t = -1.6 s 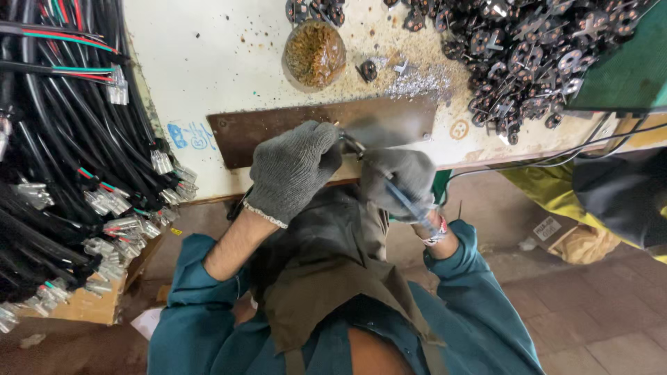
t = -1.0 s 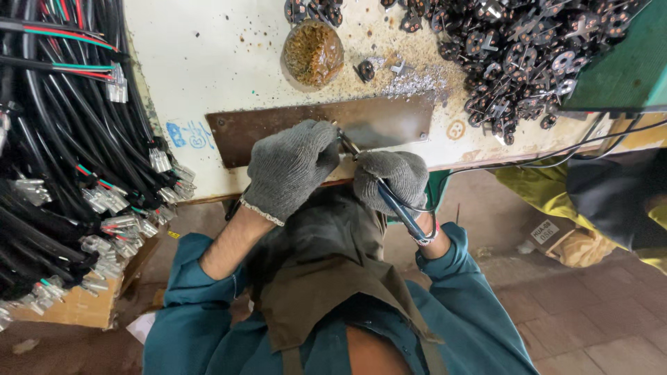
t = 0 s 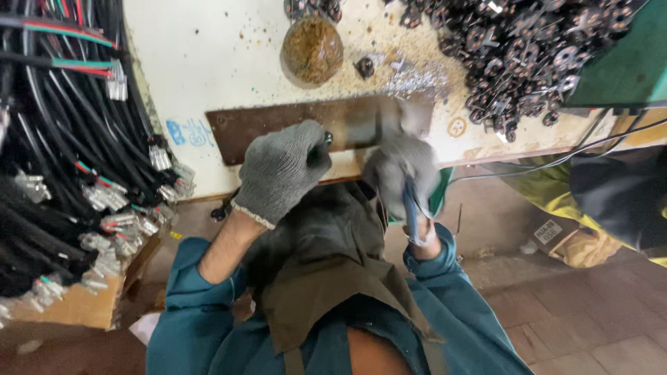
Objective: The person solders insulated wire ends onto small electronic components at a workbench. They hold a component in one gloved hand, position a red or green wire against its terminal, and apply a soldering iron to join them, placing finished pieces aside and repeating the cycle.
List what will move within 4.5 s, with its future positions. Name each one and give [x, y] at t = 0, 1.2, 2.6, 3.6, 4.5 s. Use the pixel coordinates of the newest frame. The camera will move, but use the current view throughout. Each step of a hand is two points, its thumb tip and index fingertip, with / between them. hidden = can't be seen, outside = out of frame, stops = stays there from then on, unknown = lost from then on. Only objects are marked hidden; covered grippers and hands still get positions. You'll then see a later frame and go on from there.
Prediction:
blue-handled soldering iron: [409, 190] [353, 194] [391, 181] [390, 173] [405, 169]
black cable with red and green wires: [229, 204] [317, 143] [317, 160] [317, 159] [283, 126]
small round black component: [327, 138] [328, 133] [325, 130] [322, 134] [285, 83]
left hand: [322, 149]/[319, 145] [324, 137]/[315, 138] [320, 172]/[322, 163] [325, 172]/[322, 163] [311, 117]/[302, 113]
right hand: [379, 154]/[379, 144] [347, 173]/[348, 158] [344, 179]/[359, 164] [339, 172]/[355, 151] [366, 143]/[389, 140]

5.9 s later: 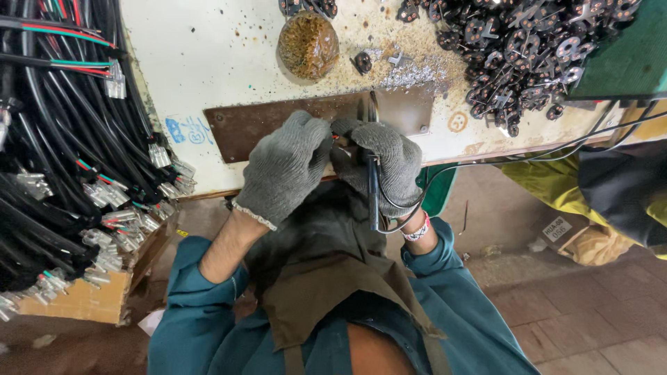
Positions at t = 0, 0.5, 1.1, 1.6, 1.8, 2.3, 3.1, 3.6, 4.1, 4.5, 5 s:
blue-handled soldering iron: [373, 169] [389, 191] [382, 197] [384, 195] [388, 192] [379, 196] [414, 171] [405, 148] [365, 167] [417, 167] [400, 163]
black cable with red and green wires: [331, 140] [332, 138] [332, 140] [333, 137] [333, 138] hidden hidden [312, 133] [313, 132] [313, 132] [318, 136]
small round black component: [341, 140] [337, 136] [336, 136] [337, 133] [337, 136] [336, 133] [337, 133] [317, 129] [318, 129] [318, 129] [338, 136]
small round black component: [362, 63] [362, 63] [362, 63] [362, 63] [362, 63] [362, 63] [362, 63] [361, 119] [349, 125] [356, 116] [356, 116]
left hand: [324, 144]/[324, 133] [329, 140]/[323, 134] [330, 147]/[326, 146] [331, 145]/[325, 140] [329, 150]/[327, 141] [329, 150]/[330, 135] [332, 148]/[332, 139] [309, 144]/[305, 144] [309, 141]/[306, 139] [311, 137]/[306, 138] [332, 151]/[327, 145]
right hand: [331, 153]/[353, 134] [364, 178]/[373, 161] [354, 181]/[360, 169] [359, 175]/[362, 167] [363, 172]/[365, 165] [354, 178]/[358, 168] [385, 145]/[390, 138] [377, 123]/[393, 107] [358, 150]/[350, 127] [390, 149]/[411, 125] [377, 135]/[381, 127]

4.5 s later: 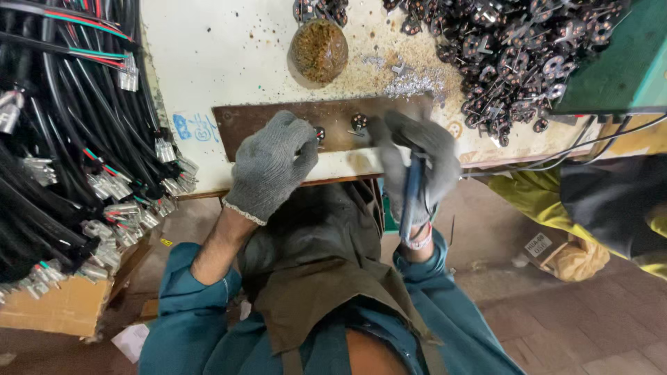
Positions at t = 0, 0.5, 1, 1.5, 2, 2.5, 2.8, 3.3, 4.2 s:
blue-handled soldering iron: [416, 171] [396, 170] [370, 159] [404, 156] [396, 162] [390, 210] [377, 194] [383, 189] [380, 195]
small round black component: [319, 133] [338, 142] [336, 139] hidden hidden hidden hidden hidden hidden
left hand: [312, 141]/[308, 142] [331, 156]/[327, 150] [315, 168]/[307, 145] [393, 107]/[427, 77] [68, 184]/[26, 169] [350, 201]/[356, 185] [332, 201]/[338, 182] [322, 189]/[320, 177] [312, 179]/[315, 184]
right hand: [391, 153]/[410, 132] [374, 143]/[378, 136] [340, 143]/[364, 129] [377, 142]/[402, 131] [371, 136]/[391, 127] [387, 189]/[377, 152] [356, 177]/[361, 176] [338, 187]/[365, 163] [337, 196]/[368, 167]

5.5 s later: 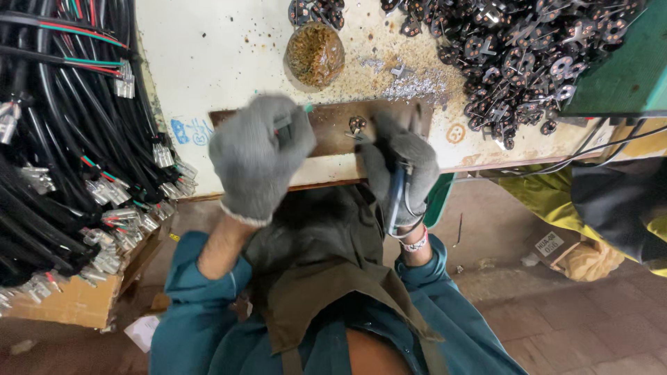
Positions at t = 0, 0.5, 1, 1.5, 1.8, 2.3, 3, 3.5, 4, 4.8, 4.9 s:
blue-handled soldering iron: [400, 175] [398, 170] [371, 174] [391, 196] [385, 192] [384, 192] [391, 189] [379, 191] [442, 191] [355, 208] [368, 212]
small round black component: [356, 125] [356, 125] [336, 136] [334, 135] stops
black cable with red and green wires: [283, 123] [273, 107] [289, 146] [240, 195] [240, 195] [242, 192] [242, 193] [240, 193] [242, 189] [249, 196] [249, 196]
left hand: [304, 117]/[295, 115] [299, 93]/[289, 92] [310, 141]/[305, 137] [326, 151]/[325, 140] [327, 152]/[324, 142] [334, 153]/[326, 143] [332, 152]/[327, 140] [334, 154]/[329, 137] [331, 143]/[326, 142] [330, 137]/[321, 141] [332, 136]/[324, 139]
right hand: [366, 150]/[389, 146] [360, 151]/[393, 140] [334, 150]/[360, 143] [359, 176]/[376, 163] [359, 174]/[368, 166] [360, 177]/[366, 167] [364, 167]/[361, 163] [356, 181]/[360, 166] [407, 164]/[403, 158] [332, 189]/[342, 178] [338, 181]/[343, 170]

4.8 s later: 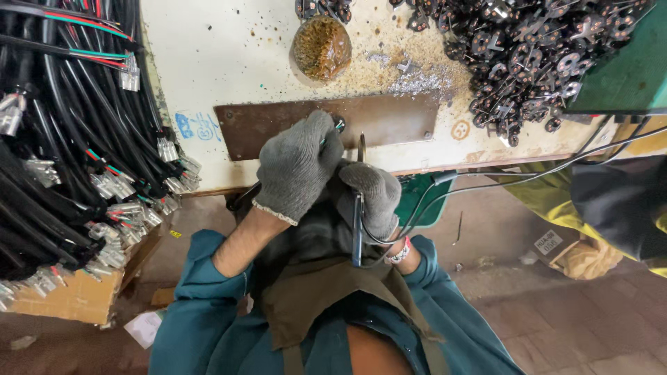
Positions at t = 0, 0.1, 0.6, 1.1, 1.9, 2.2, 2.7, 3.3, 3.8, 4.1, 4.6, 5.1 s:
blue-handled soldering iron: [359, 204] [371, 209] [390, 184] [395, 180] [398, 179] [417, 170] [390, 180] [380, 174] [379, 169] [396, 181] [384, 197] [388, 195]
small round black component: [338, 124] [338, 127] [322, 121] [322, 120] [336, 129] [262, 49] [311, 131] [340, 137] stops
black cable with red and green wires: [252, 192] [253, 191] [316, 156] [314, 155] [322, 160] [270, 76] [296, 155] [336, 144] [334, 136] [334, 135] [248, 196] [244, 200]
left hand: [334, 133]/[325, 137] [335, 132]/[328, 135] [326, 168]/[328, 153] [330, 158]/[325, 154] [344, 154]/[342, 156] [303, 107]/[298, 105] [312, 158]/[310, 153] [330, 149]/[327, 137] [331, 151]/[327, 139] [330, 146]/[328, 138] [335, 146]/[330, 138] [336, 145]/[333, 140]
right hand: [335, 186]/[346, 175] [341, 177]/[346, 167] [342, 166]/[359, 157] [356, 170]/[386, 148] [356, 162]/[373, 154] [380, 151]/[418, 147] [350, 157]/[382, 150] [350, 151]/[355, 136] [338, 156]/[350, 133] [355, 163]/[371, 143] [364, 177]/[364, 169] [362, 182]/[366, 170]

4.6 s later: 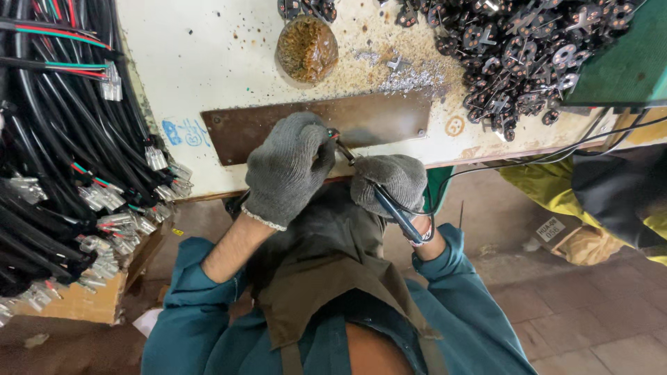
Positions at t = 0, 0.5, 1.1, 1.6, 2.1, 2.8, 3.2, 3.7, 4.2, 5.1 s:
blue-handled soldering iron: [380, 195] [384, 192] [386, 189] [375, 196] [377, 196] [382, 193] [382, 189] [432, 188] [434, 76] [362, 183]
small round black component: [333, 134] [334, 134] [335, 134] [335, 133] [335, 135] [335, 135] [336, 133] [334, 133] [318, 130] [318, 131]
black cable with red and green wires: [242, 199] [237, 204] [237, 203] [235, 203] [237, 203] [237, 203] [236, 202] [316, 156] [299, 150] [299, 149]
left hand: [328, 145]/[322, 138] [329, 145]/[325, 139] [329, 145]/[323, 141] [329, 146]/[323, 141] [330, 147]/[325, 139] [328, 147]/[322, 140] [328, 147]/[322, 143] [327, 143]/[322, 143] [312, 138]/[307, 137] [311, 136]/[307, 137]
right hand: [359, 174]/[360, 167] [358, 180]/[362, 168] [358, 175]/[362, 163] [353, 176]/[355, 167] [360, 181]/[359, 170] [357, 174]/[361, 167] [359, 166]/[362, 162] [409, 171]/[406, 162] [411, 38]/[448, 21] [352, 162]/[350, 146]

